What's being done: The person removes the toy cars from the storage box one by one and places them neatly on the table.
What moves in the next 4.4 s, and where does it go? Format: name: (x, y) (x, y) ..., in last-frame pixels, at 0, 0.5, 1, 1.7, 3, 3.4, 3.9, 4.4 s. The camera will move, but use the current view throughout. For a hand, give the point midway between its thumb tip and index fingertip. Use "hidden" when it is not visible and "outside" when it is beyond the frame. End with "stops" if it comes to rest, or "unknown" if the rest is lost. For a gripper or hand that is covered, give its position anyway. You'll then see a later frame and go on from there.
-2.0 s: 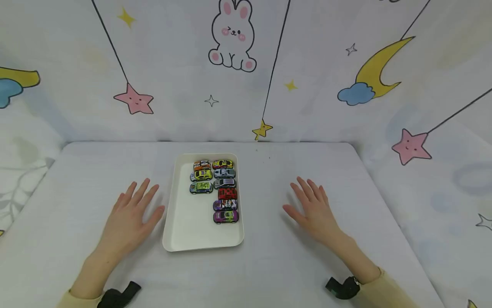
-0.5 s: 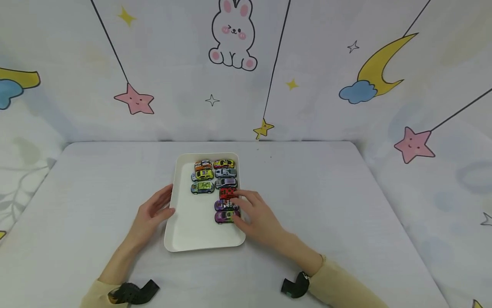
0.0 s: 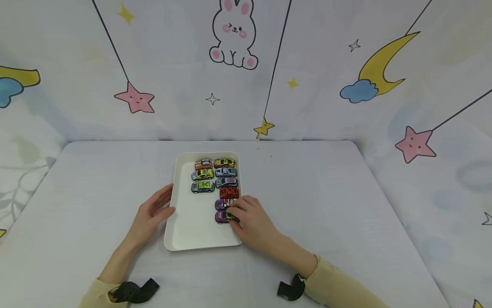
purple and green toy car: (227, 216) (227, 219) (226, 218) (249, 202) (265, 185) (266, 177) stops
right hand: (229, 218) (230, 219) (228, 219) (252, 204) (268, 186) (269, 177) (272, 175) (274, 174)

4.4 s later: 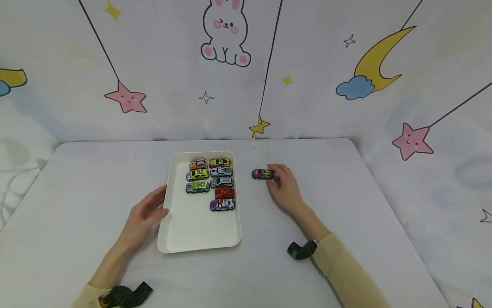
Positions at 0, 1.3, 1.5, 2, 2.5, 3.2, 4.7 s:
purple and white toy car: (222, 204) (222, 204) (222, 206) (221, 208) (219, 214) (215, 212) (254, 186)
right hand: (269, 174) (228, 211) (226, 209) (225, 209) (223, 215) (220, 215) (260, 187)

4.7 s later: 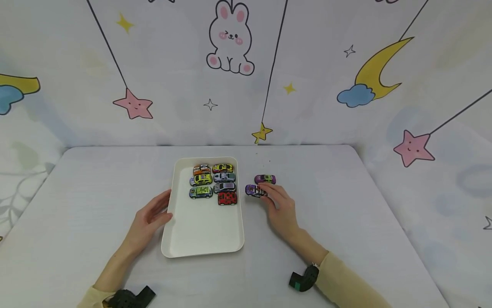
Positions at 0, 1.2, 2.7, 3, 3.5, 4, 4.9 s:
purple and white toy car: (257, 191) (266, 190) stops
right hand: (262, 191) (271, 190) (275, 188) (275, 188) (269, 189) (246, 201) (227, 199)

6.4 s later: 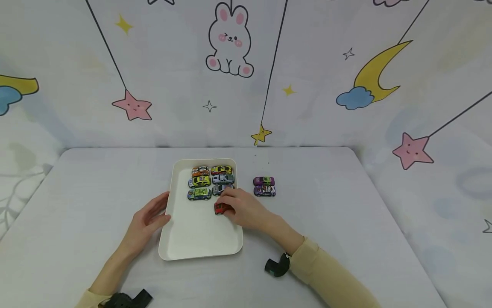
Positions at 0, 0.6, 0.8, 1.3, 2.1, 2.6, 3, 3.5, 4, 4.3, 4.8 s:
red toy car: (223, 209) (220, 209) (219, 208) (221, 200) (244, 194) (256, 197) (261, 198) (265, 200) stops
right hand: (221, 209) (218, 210) (218, 210) (222, 204) (246, 197) (258, 197) (264, 199) (269, 201) stops

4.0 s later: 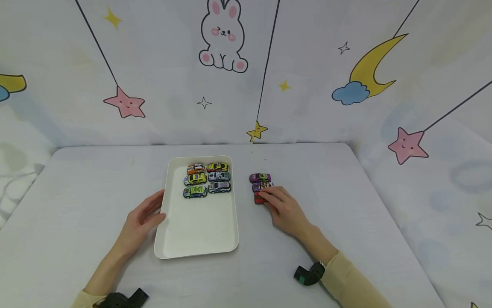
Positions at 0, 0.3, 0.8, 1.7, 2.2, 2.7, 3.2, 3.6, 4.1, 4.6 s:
right hand: (264, 199) (264, 200) (264, 199) (264, 197) (255, 203) (225, 201) (217, 189) stops

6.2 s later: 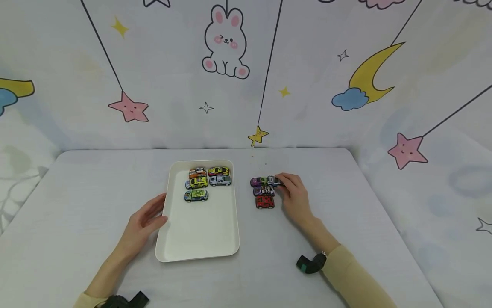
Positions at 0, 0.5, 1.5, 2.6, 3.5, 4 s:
right hand: (279, 181) (285, 180) (286, 181) (279, 179) (223, 191) (219, 181)

